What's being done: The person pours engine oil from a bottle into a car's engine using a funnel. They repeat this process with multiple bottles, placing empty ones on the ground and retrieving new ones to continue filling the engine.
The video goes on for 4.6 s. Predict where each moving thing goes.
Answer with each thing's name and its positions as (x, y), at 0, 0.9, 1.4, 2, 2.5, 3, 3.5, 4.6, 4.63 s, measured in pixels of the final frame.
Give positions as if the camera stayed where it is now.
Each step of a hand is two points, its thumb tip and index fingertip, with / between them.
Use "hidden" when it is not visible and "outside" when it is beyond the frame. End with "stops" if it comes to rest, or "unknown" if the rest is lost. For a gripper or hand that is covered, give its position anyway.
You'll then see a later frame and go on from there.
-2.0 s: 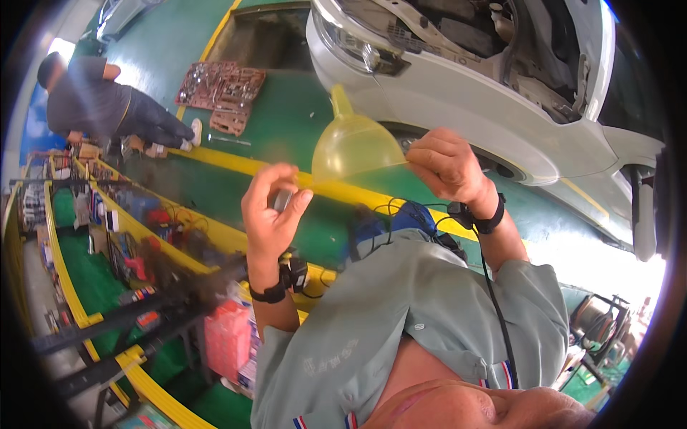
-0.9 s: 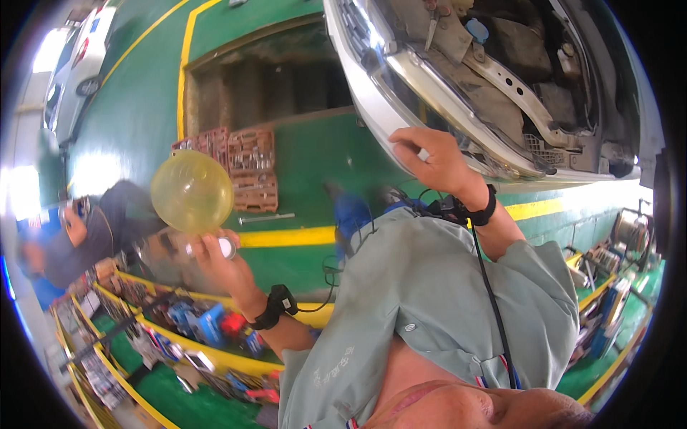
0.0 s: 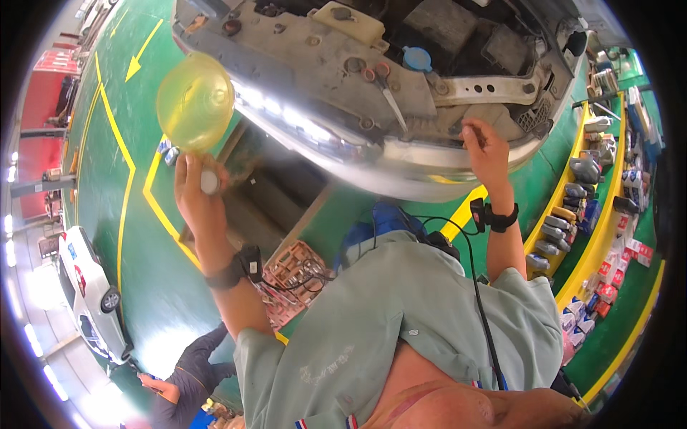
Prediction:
translucent yellow funnel: (195, 103) outside outside outside outside outside stops
grey oil bottle with blue label: (209, 6) (209, 6) (209, 6) (209, 6) (209, 6) (209, 6) (209, 6) outside outside
left hand: (189, 153)/(202, 150) outside outside outside outside outside/(334, 1) outside outside/(329, 1) outside/(327, 1)
right hand: (466, 129)/(465, 121) (469, 138)/(469, 140) (477, 145)/(477, 147) (543, 89)/(529, 98) outside (293, 1)/(322, 13) unknown

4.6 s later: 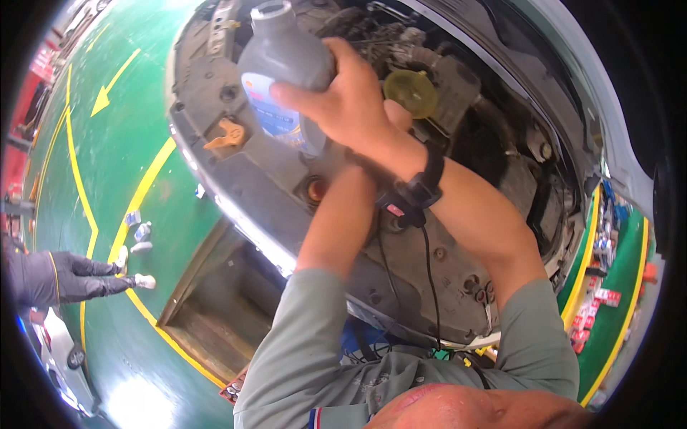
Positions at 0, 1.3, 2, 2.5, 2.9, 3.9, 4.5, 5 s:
grey oil bottle with blue label: (286, 82) (474, 125) (474, 126) (478, 126) stops
left hand: (397, 116)/(395, 120) (386, 112)/(388, 119) (386, 114)/(390, 120) (382, 115)/(385, 128) stops
right hand: (282, 86)/(311, 49) (465, 116)/(468, 89) (461, 116)/(465, 87) (467, 117)/(471, 92) (468, 117)/(471, 90) (466, 116)/(469, 89) (466, 114)/(470, 87) (468, 114)/(475, 89)

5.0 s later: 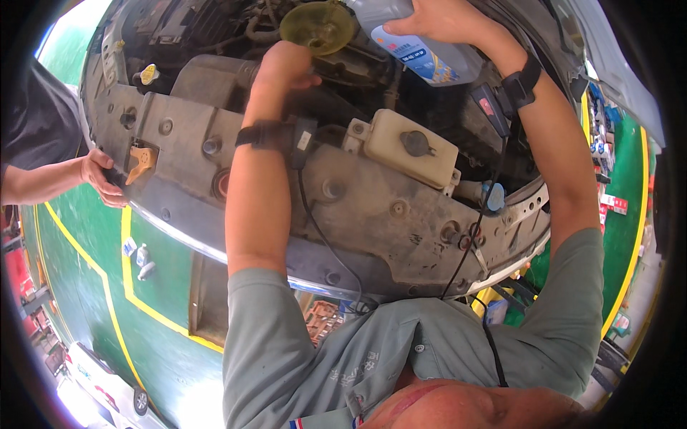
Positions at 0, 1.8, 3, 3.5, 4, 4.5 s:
left hand: (304, 61)/(306, 73) (284, 52)/(290, 56) (301, 62)/(302, 71) (298, 55)/(301, 60) (300, 57)/(304, 64) (306, 64)/(305, 71)

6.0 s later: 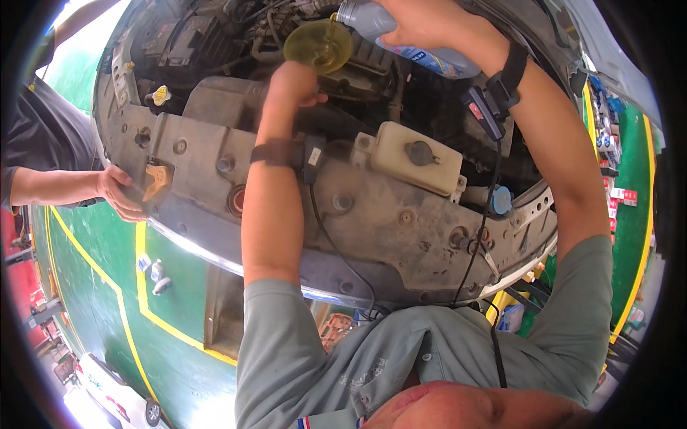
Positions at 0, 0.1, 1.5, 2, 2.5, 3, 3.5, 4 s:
right hand: (395, 42)/(393, 9) (394, 42)/(391, 8) (391, 39)/(390, 11) (386, 37)/(383, 5) (384, 39)/(375, 2) (385, 40)/(381, 7) stops

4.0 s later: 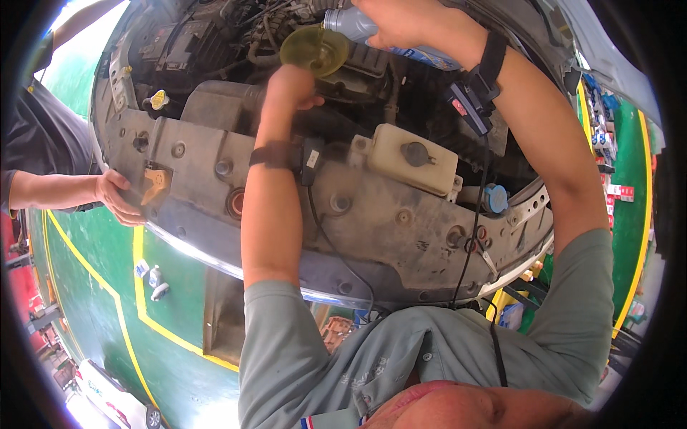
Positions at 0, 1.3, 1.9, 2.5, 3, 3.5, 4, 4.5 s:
grey oil bottle with blue label: (395, 34) (398, 33) (398, 32) (394, 32) (383, 33) (372, 33) (361, 27) (359, 25)
left hand: (302, 75)/(311, 84) (303, 77)/(310, 80) (306, 71)/(310, 79) (308, 69)/(312, 77) (293, 81)/(298, 85) (295, 85)/(289, 95) (298, 82)/(307, 83) (295, 80)/(298, 92)

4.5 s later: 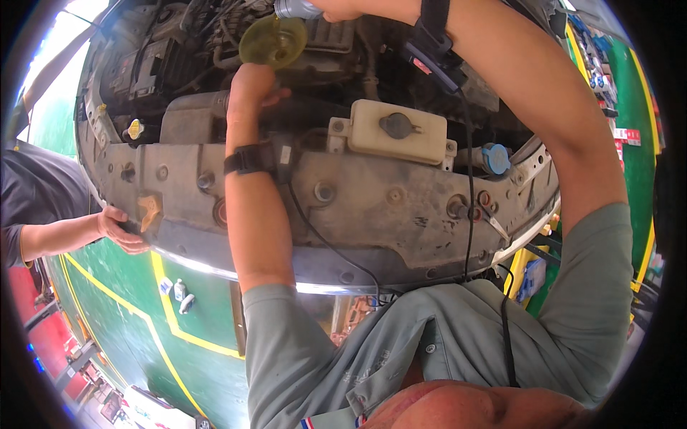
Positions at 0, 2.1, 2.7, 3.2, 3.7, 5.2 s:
grey oil bottle with blue label: (308, 6) (303, 20) (300, 22) (300, 24) (305, 22) outside
left hand: (266, 75)/(271, 86) (265, 76)/(274, 78) (266, 74)/(274, 79) (267, 76)/(274, 78) (274, 70)/(280, 76) (284, 77)/(283, 87)
right hand: (337, 4)/outside (332, 9)/outside (326, 13)/(325, 7) (327, 15)/(328, 10) (328, 9)/(324, 6) (277, 30)/(259, 24)

